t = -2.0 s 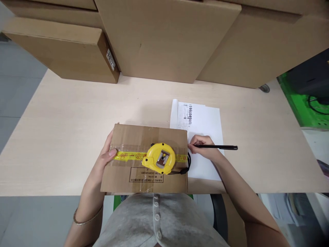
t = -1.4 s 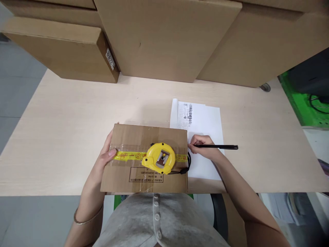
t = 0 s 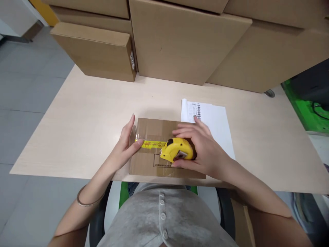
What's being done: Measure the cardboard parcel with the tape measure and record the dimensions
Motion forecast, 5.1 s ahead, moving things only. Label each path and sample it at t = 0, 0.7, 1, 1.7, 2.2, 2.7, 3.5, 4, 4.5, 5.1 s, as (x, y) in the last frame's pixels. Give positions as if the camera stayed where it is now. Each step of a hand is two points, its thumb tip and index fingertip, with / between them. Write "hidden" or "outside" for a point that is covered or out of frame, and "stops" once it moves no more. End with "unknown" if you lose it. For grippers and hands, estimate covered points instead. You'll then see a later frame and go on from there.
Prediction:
small cardboard parcel with yellow tape: (167, 148) (167, 149) (167, 148) (168, 148) (168, 148) (170, 147) (179, 151) (178, 151) stops
yellow tape measure: (178, 150) (168, 141) (222, 146) (221, 145) (180, 137) (197, 142) (232, 154) (142, 146) (251, 155) (250, 158)
left hand: (142, 140)/(137, 116) (138, 138)/(149, 130) (138, 139)/(148, 129) (136, 138)/(146, 129) (130, 134)/(142, 123) (117, 133)/(141, 121) (111, 146)/(143, 129) unknown
right hand: (169, 165)/(171, 141) (163, 149)/(154, 137) (220, 153)/(220, 138) (212, 152)/(210, 143) (174, 141)/(175, 133) unknown

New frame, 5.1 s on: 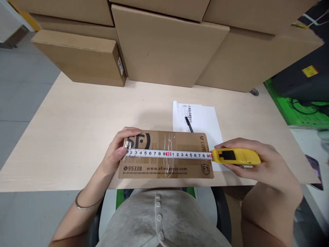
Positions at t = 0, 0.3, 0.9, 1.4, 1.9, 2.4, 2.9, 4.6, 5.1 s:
small cardboard parcel with yellow tape: (166, 154) (167, 155) (155, 148) (166, 156) (167, 157) (167, 155) (167, 154) (162, 151) (160, 152)
yellow tape measure: (236, 157) (192, 149) (219, 120) (199, 108) (158, 113) (204, 116) (202, 116) (201, 134) (248, 120)
left hand: (125, 148)/(137, 134) (123, 150)/(136, 134) (125, 179)/(127, 158) (139, 154)/(142, 122) (153, 139)/(155, 115) (149, 119)/(157, 115) (152, 118)/(157, 115) (132, 135)/(138, 124) (132, 137)/(135, 126)
right hand: (224, 162)/(222, 148) (184, 162)/(175, 146) (209, 122)/(213, 120) (186, 114)/(193, 105) (149, 124)/(147, 110) (193, 127)/(192, 114) (193, 127)/(194, 115) (196, 134)/(198, 132) (253, 119)/(232, 111)

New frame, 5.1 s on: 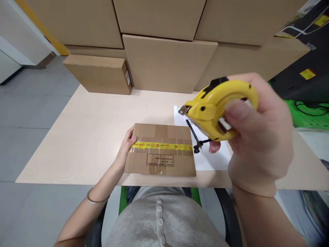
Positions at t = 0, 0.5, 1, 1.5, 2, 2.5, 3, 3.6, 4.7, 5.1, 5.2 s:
yellow tape measure: (221, 108) (167, 143) (167, 144) (167, 144) (167, 144) (167, 144) (167, 144) (167, 144) (160, 148) (142, 143) (151, 143)
black pen: (193, 133) (193, 133) (193, 133) (196, 125) (209, 120) (213, 132) (213, 135) (215, 135) (184, 122) stops
left hand: (136, 135)/(139, 126) (137, 135)/(139, 126) (136, 135)/(138, 126) (135, 136)/(136, 127) (136, 136)/(136, 127) (135, 136)/(136, 127) (135, 136)/(136, 127) (135, 136)/(136, 127) (120, 134)/(140, 133) (131, 138)/(142, 133) (133, 140)/(143, 133)
right hand: (210, 102)/(206, 101) (160, 142)/(169, 137) (194, 127)/(205, 137) (197, 138)/(204, 142) (196, 132)/(201, 138) (191, 141)/(199, 145) (191, 142)/(200, 145) (192, 138)/(201, 143) (154, 156)/(153, 137) (144, 149)/(124, 133) (155, 150)/(136, 133)

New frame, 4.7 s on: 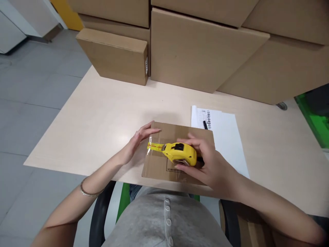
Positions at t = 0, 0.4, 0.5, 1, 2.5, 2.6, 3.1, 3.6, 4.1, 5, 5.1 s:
small cardboard parcel with yellow tape: (178, 152) (178, 154) (178, 154) (179, 152) hidden (179, 153) (193, 148) (195, 147) (191, 148) (194, 147) (194, 147)
yellow tape measure: (180, 154) (161, 146) (171, 146) (235, 156) hidden (239, 145) (274, 183) (249, 149) (194, 141) (263, 148) (224, 143)
left hand: (137, 131)/(157, 131) (149, 139)/(159, 132) (151, 141)/(160, 133) (148, 141)/(157, 132) unknown
right hand: (176, 164)/(176, 142) (164, 153)/(146, 134) (176, 155)/(160, 136) (238, 163)/(229, 146) unknown

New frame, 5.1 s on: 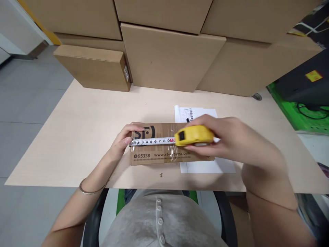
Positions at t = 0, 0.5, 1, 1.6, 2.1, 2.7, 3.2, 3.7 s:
small cardboard parcel with yellow tape: (171, 144) (163, 150) (173, 157) (175, 156) (176, 156) (177, 160) (172, 152) (160, 149)
yellow tape measure: (195, 137) (194, 108) (179, 106) (200, 116) (206, 117) (171, 115) (198, 111) (208, 136)
left hand: (129, 139)/(141, 131) (141, 178)/(144, 163) (156, 141)/(155, 111) (158, 123)/(161, 117) (156, 122)/(160, 116) (144, 129)/(156, 113) (164, 206)/(167, 174) (130, 129)/(143, 126)
right hand: (186, 148)/(186, 133) (182, 116)/(190, 108) (168, 116)/(174, 102) (191, 128)/(192, 116) (197, 127)/(200, 117) (162, 126)/(165, 111) (197, 102)/(194, 113) (202, 132)/(205, 137)

